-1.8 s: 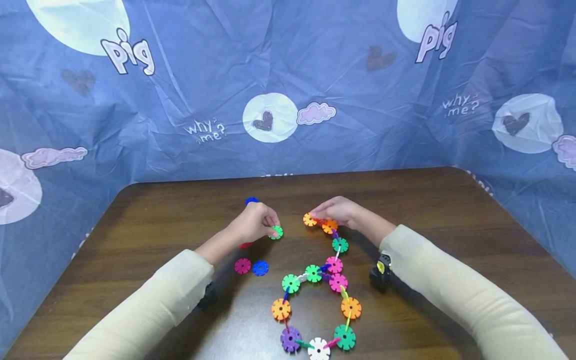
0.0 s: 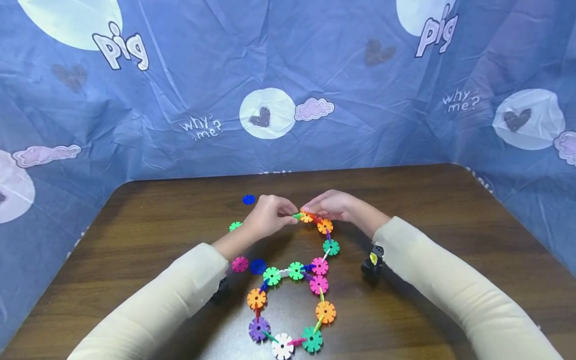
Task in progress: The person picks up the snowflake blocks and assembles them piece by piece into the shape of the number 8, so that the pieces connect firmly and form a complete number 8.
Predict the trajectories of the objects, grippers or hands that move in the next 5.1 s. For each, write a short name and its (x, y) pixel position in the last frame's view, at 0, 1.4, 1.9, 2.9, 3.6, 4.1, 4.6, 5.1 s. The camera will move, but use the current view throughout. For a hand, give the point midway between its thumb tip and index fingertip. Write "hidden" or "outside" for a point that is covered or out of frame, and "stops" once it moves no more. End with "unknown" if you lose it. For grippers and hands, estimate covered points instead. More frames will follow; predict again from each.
green snowflake block: (297, 216) (306, 222) (299, 223) (296, 221) (300, 218) (303, 217) (309, 217) (310, 220)
blue snowflake block: (258, 266) (261, 259) (280, 226) (286, 223) (290, 217) (293, 217) (299, 215) (300, 220)
pink snowflake block: (239, 264) (239, 264) (239, 264) (239, 264) (239, 264) (239, 264) (241, 261) (256, 243)
left hand: (293, 215) (261, 253) (278, 221) (284, 217) (286, 212) (265, 230) (243, 257) (256, 243)
right hand: (301, 208) (311, 214) (304, 215) (299, 214) (293, 209) (292, 211) (298, 211) (299, 214)

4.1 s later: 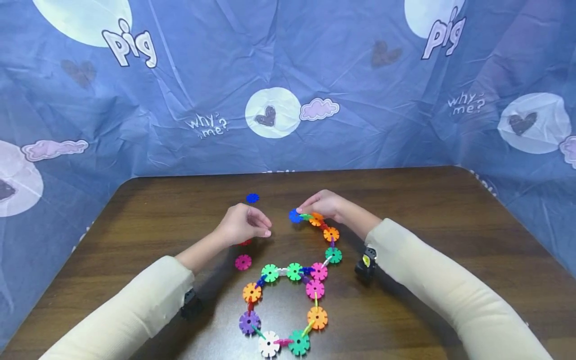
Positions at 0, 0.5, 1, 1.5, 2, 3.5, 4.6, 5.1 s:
multicolored snowflake block assembly: (306, 274) (305, 271) (305, 273) (301, 278) (296, 278) (283, 277) stops
pink snowflake block: (243, 262) (245, 259) (260, 241) (285, 225) (286, 221) (289, 222) (284, 227) (285, 226)
red snowflake block: (246, 242) (246, 242) hidden hidden hidden (245, 238) (272, 232) (274, 231)
left hand: (268, 228) (246, 255) (260, 242) (283, 224) (284, 221) (247, 235) (270, 226) (274, 225)

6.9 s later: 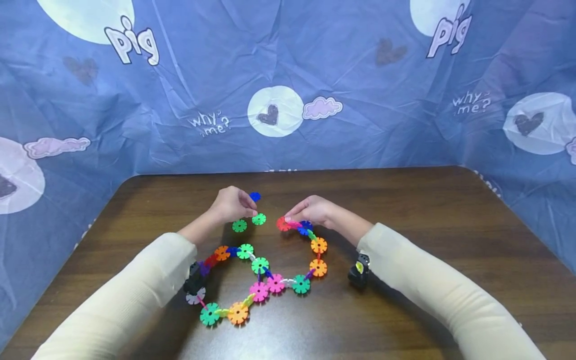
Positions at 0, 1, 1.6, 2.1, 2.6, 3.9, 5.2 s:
multicolored snowflake block assembly: (266, 273) (271, 268) (269, 266) (259, 267) stops
green snowflake block: (312, 236) (317, 233) (316, 234) (311, 240) (310, 242) (312, 248) (314, 251)
blue snowflake block: (305, 228) (310, 225) (311, 225) (307, 231) (307, 233) (308, 238) (311, 241)
pink snowflake block: (294, 225) (301, 221) (301, 222) (298, 227) (298, 226) (300, 232) (303, 235)
green snowflake block: (259, 219) (273, 224) (281, 223) (279, 226) (277, 224) (278, 228) (283, 229)
blue snowflake block: (256, 196) (256, 196) (256, 196) (256, 196) (256, 196) (262, 209) (270, 232)
left hand: (255, 212) (270, 221) (278, 223) (272, 222) (255, 198) (261, 206) (270, 227)

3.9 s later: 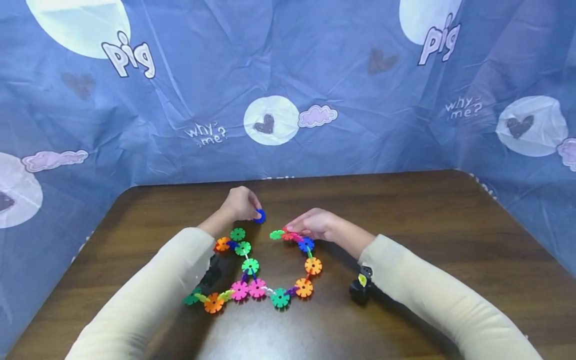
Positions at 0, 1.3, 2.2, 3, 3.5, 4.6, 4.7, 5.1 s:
multicolored snowflake block assembly: (254, 274) (256, 274) (258, 274) (259, 276) (265, 269) (267, 254) stops
green snowflake block: (310, 254) (312, 257) (312, 256) (318, 264) (325, 265) (314, 272) stops
blue snowflake block: (306, 244) (309, 247) (309, 246) (315, 254) (324, 254) (319, 263) stops
pink snowflake block: (298, 238) (301, 241) (299, 241) (306, 246) (318, 245) (315, 252) stops
red snowflake block: (288, 235) (292, 236) (289, 237) (296, 241) (310, 238) stops
green snowflake block: (276, 235) (281, 236) (279, 237) (285, 241) (299, 235) stops
blue snowflake block: (260, 216) (268, 239) (267, 241) (273, 244) (287, 235) stops
green snowflake block: (238, 234) hidden hidden (242, 230) (270, 231) (283, 232) (283, 232) (279, 235)
left hand: (259, 213) (268, 234) (260, 232) (241, 226) (268, 226) (280, 230) (280, 231) (259, 227)
right hand: (284, 226) (286, 229) (269, 232) (274, 237) (287, 229) stops

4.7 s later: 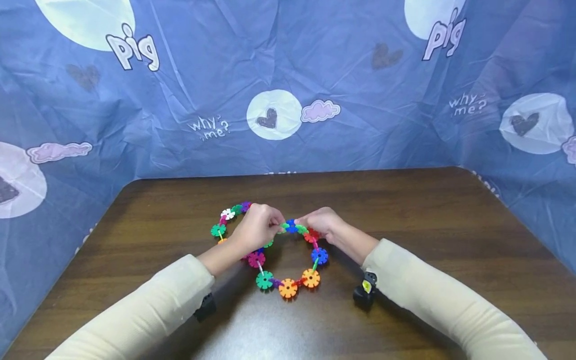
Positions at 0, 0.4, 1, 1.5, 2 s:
left hand: (282, 226) (261, 222) (263, 235) (267, 234) (268, 233)

